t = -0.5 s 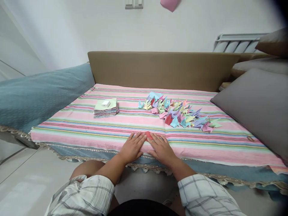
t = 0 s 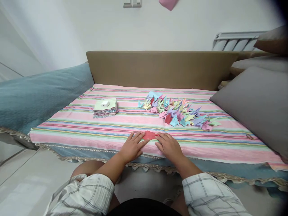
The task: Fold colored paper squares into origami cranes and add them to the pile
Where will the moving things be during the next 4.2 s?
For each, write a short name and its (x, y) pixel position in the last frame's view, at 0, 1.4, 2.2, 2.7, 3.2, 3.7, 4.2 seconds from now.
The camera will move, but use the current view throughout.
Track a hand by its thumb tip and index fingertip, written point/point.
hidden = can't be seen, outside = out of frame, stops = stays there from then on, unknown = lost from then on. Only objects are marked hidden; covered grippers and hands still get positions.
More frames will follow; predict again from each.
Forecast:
red origami paper: (149, 136) (149, 136) (145, 135) (143, 136) (147, 137) (150, 136) (151, 135)
right hand: (156, 142)/(155, 137) (155, 143)/(161, 132) (144, 147)/(145, 135) unknown

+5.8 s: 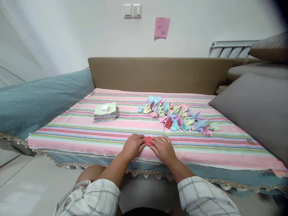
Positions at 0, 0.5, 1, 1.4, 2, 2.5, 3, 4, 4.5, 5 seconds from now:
left hand: (146, 144)/(147, 143) (148, 145)/(148, 144) (149, 145)/(149, 144) (149, 145)/(146, 147) (148, 143)/(146, 146) (147, 143)/(146, 143) (145, 143)/(151, 143) (153, 153)/(151, 140) (148, 144)/(153, 139) (150, 146)/(151, 141)
right hand: (151, 146)/(150, 142) (151, 146)/(151, 143) (151, 145)/(151, 144) (151, 144)/(151, 145) (152, 142)/(154, 145) (152, 142)/(154, 141) (156, 142)/(153, 140) (157, 144)/(152, 142) (153, 146)/(151, 144) (153, 144)/(152, 144)

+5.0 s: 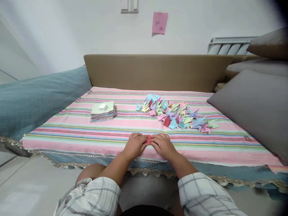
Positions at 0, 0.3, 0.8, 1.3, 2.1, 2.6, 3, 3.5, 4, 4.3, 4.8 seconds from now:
left hand: (148, 144)/(149, 140) (148, 143)/(149, 141) (147, 142)/(146, 143) (146, 140)/(144, 142) (147, 140)/(148, 135) (146, 140)/(148, 137) (144, 139)/(147, 136) (144, 145)/(149, 141) (144, 145)/(148, 142) (144, 145)/(148, 142) (148, 143)/(148, 140)
right hand: (151, 143)/(150, 143) (152, 143)/(150, 142) (151, 141)/(151, 143) (152, 140)/(152, 142) (153, 140)/(150, 136) (150, 146)/(146, 138) (148, 152)/(146, 138) (148, 152)/(147, 137) (153, 147)/(151, 143) (157, 143)/(155, 142) (151, 147)/(148, 140)

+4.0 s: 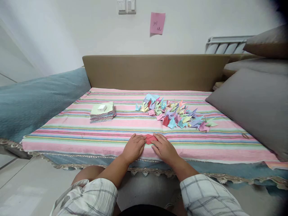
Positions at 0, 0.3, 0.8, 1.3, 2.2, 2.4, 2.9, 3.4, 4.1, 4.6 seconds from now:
left hand: (144, 145)/(148, 141) (144, 144)/(148, 142) (147, 142)/(147, 140) (148, 142)/(148, 138) (149, 153)/(149, 138) (149, 153)/(150, 138) (148, 141)/(147, 140) (147, 137)/(144, 139) (144, 137)/(144, 137) (147, 140)/(148, 138)
right hand: (153, 146)/(150, 142) (157, 142)/(154, 142) (151, 146)/(148, 140) (150, 139)/(148, 137) (151, 136)/(151, 133) (154, 132)/(154, 131) (151, 140)/(151, 140) (151, 136)/(152, 140) (151, 137)/(151, 136) (151, 137)/(150, 137)

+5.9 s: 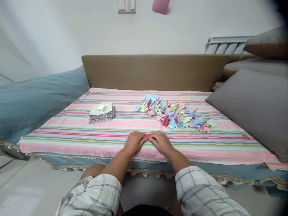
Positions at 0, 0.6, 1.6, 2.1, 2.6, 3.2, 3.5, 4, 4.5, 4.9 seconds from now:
red origami paper: (148, 137) (147, 137) (149, 137) (151, 137) (148, 129) (150, 137) (149, 136) (148, 136) (150, 137) (150, 137)
left hand: (147, 139)/(146, 139) (145, 137)/(143, 141) (145, 141)/(148, 140) (147, 140)/(146, 140) (147, 130)/(147, 132) (152, 136)/(150, 137) (151, 135)/(150, 137) (150, 136)/(149, 139) (152, 138)/(150, 137) (152, 138)/(150, 137)
right hand: (149, 139)/(149, 140) (150, 137)/(150, 140) (154, 136)/(150, 134) (162, 137)/(156, 136) (153, 135)/(156, 132) (152, 136)/(152, 135) stops

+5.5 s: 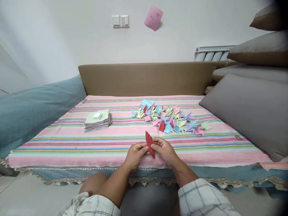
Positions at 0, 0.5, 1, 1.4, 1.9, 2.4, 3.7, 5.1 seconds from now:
red origami paper: (150, 144) (148, 145) (149, 146) (149, 146) (151, 147) (150, 149) (142, 144) (144, 143)
left hand: (150, 147)/(152, 145) (149, 147)/(148, 146) (150, 148)/(148, 147) (151, 149)/(149, 146) (151, 148)/(150, 145) (151, 146)/(148, 146) (144, 144)/(142, 141) (143, 142)/(141, 141)
right hand: (151, 145)/(151, 142) (149, 146)/(149, 143) (149, 147)/(149, 146) (151, 146)/(151, 145) (152, 144)/(152, 144) (151, 145)/(153, 143) (150, 150)/(151, 150) (155, 147)/(154, 147)

